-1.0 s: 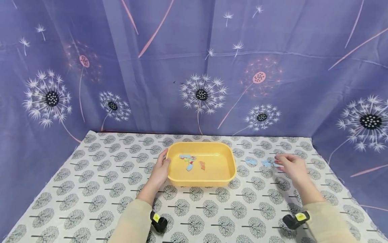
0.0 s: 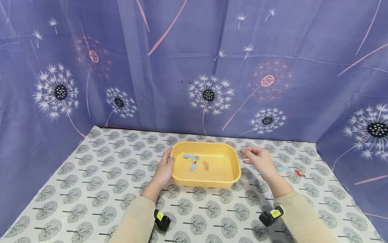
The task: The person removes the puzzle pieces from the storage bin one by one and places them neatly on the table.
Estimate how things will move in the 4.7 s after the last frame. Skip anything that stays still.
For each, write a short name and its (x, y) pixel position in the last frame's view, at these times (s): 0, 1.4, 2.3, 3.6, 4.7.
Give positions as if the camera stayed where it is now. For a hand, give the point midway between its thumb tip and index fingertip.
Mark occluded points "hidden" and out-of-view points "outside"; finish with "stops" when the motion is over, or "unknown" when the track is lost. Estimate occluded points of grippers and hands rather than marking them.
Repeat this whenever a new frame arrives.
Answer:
orange puzzle piece: (206, 165) (205, 165) (218, 156) (251, 164) (256, 172)
right hand: (243, 150) (207, 167) (215, 153) (256, 160) (264, 169)

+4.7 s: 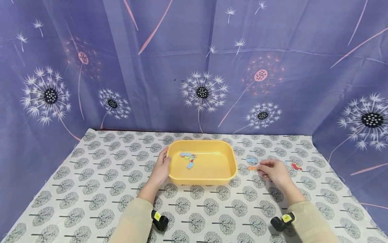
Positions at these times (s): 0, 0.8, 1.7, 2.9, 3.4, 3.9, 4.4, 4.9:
blue and red puzzle piece: (191, 163) (191, 163) (191, 163) (191, 165) (191, 164) (194, 162) (207, 157) (221, 156)
right hand: (261, 165) (240, 150) (202, 155) (193, 161) (196, 157) (200, 153) (213, 151) (229, 152)

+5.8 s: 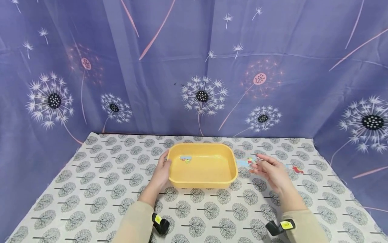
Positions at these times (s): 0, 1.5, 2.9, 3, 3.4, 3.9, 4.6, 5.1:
blue and red puzzle piece: (247, 163) (270, 173) hidden hidden (266, 175) stops
right hand: (257, 159) (284, 169) (244, 151) (240, 150) (224, 149) (205, 152) (189, 157) (187, 162)

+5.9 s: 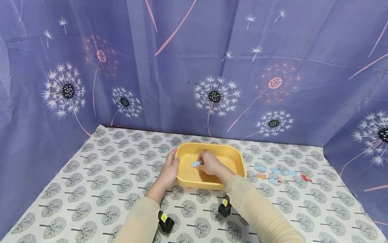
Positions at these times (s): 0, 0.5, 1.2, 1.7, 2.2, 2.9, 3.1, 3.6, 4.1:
blue and yellow puzzle piece: (197, 164) (198, 162) (208, 161) (219, 160) (233, 159) (256, 162) (264, 163) (283, 169) (292, 175)
right hand: (200, 165) (202, 161) (213, 161) (225, 160) (238, 160) (263, 164) (271, 164) (291, 168) (301, 174)

